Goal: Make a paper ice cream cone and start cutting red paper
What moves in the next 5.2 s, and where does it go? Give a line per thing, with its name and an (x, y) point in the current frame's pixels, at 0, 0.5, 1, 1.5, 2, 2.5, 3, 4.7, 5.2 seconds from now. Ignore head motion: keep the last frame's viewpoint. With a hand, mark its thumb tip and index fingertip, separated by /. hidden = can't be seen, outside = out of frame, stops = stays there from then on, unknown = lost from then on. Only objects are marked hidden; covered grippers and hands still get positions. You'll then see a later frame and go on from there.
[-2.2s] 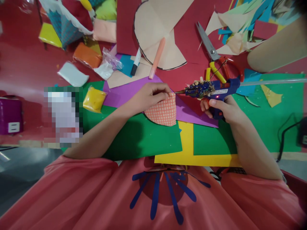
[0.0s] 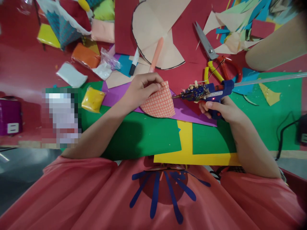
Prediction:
orange checkered paper cone: (160, 102) (158, 101) (157, 99) (157, 98) (156, 97) (155, 96) (154, 95) (151, 91) (157, 75)
blue hot glue gun: (211, 94) (209, 95) (208, 95) (208, 96) (207, 97) (207, 97) (206, 98) (206, 99) (240, 105)
left hand: (160, 86)/(160, 89) (158, 85)/(159, 88) (157, 83)/(158, 87) (155, 82)/(157, 85) (154, 78)/(156, 84) (154, 77)/(155, 82) (155, 74)/(153, 80) (148, 68)/(147, 73) (153, 72)/(148, 71)
right hand: (203, 104)/(205, 109) (202, 105)/(205, 110) (201, 105)/(205, 111) (201, 106)/(205, 111) (199, 107)/(203, 111) (198, 107)/(203, 112) stops

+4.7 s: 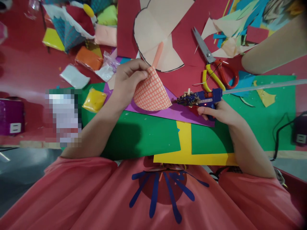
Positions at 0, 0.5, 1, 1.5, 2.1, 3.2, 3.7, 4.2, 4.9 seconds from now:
orange checkered paper cone: (152, 93) (157, 77) (176, 92) (184, 94) (182, 109) (178, 116) (181, 123) (184, 113) (184, 114)
blue hot glue gun: (203, 100) (236, 106) (264, 111) stops
left hand: (148, 71)/(147, 75) (153, 75)/(149, 73) (170, 95)/(168, 96) (170, 100)/(168, 97) (167, 102)/(167, 100) (176, 108)/(165, 112) (171, 122)/(169, 124) (176, 124)/(182, 128) (174, 120)/(176, 119)

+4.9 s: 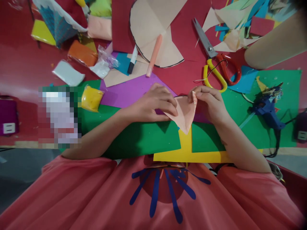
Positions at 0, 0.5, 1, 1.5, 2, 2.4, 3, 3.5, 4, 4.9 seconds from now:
orange checkered paper cone: (184, 112) (181, 117) (179, 118) (179, 117) (178, 117) (177, 116) stops
left hand: (175, 118)/(176, 118) (174, 115)/(171, 116) (178, 117)/(170, 116) (178, 115)/(169, 115) (177, 114)/(170, 114) (178, 108)/(169, 111) (178, 107)/(168, 112) (180, 108)/(169, 113) (175, 105)/(168, 111) (175, 104)/(168, 111)
right hand: (192, 93)/(194, 101) (184, 101)/(189, 110) (180, 104)/(183, 112) stops

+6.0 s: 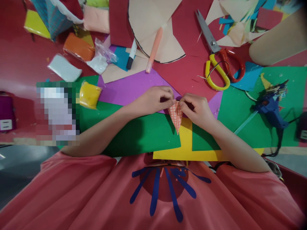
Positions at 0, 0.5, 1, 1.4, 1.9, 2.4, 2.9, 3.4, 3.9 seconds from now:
orange checkered paper cone: (176, 114) (176, 113) (176, 113) (176, 114) (176, 114) (175, 114) (175, 113) (185, 87) (185, 89)
left hand: (175, 102)/(167, 108) (174, 101)/(167, 107) (174, 101)/(167, 107) (175, 101)/(167, 108) (175, 102)/(167, 108) (175, 102)/(166, 108) (176, 100)/(168, 104) (181, 107)/(185, 81) (176, 95)/(178, 88)
right hand: (180, 103)/(183, 111) (180, 102)/(184, 110) (181, 102)/(183, 109) (181, 102)/(182, 109) (180, 102)/(184, 110) (180, 102)/(183, 110) (174, 105)/(181, 109) (190, 87)/(194, 90) (188, 88)/(185, 87)

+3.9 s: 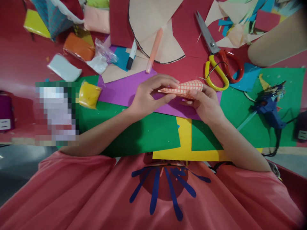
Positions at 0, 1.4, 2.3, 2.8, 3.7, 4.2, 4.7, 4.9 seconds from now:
orange checkered paper cone: (185, 89) (182, 94) (181, 114) (184, 116) (189, 112) (192, 106) stops
left hand: (176, 95)/(177, 89) (167, 82)/(163, 73) (179, 98)/(172, 94) (177, 98)/(174, 95) (177, 95)/(173, 93) (176, 100)/(176, 97) (176, 102)/(173, 100) (176, 103)/(172, 102)
right hand: (187, 88)/(185, 87) (208, 75)/(205, 85) (174, 110)/(176, 103) (178, 110)/(176, 104) (187, 101)/(182, 96) (181, 106)/(176, 100) (182, 106)/(177, 103) (181, 106)/(178, 104)

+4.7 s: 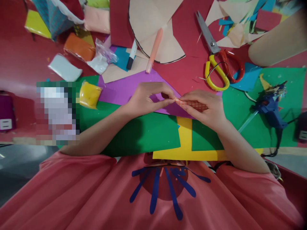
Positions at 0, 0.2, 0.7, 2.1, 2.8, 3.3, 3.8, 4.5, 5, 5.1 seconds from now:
orange checkered paper cone: (193, 105) (193, 105) (193, 109) (192, 109) (191, 107) (190, 106) (189, 105) (190, 86) (190, 85) (193, 85)
left hand: (176, 102)/(173, 100) (176, 103)/(172, 102) (178, 108)/(173, 109) (178, 104)/(169, 105) (177, 100)/(174, 90) (176, 97)/(175, 98) (178, 103)/(179, 100) (167, 93)/(169, 95) (170, 98)/(174, 100) (171, 100)/(175, 101)
right hand: (182, 106)/(177, 103) (181, 106)/(178, 104) (178, 109)/(177, 107) (180, 106)/(178, 106) (182, 104)/(180, 104) (183, 103)/(180, 101) (183, 104)/(180, 103) (204, 87)/(212, 73) (196, 87)/(201, 77) (193, 89)/(197, 74)

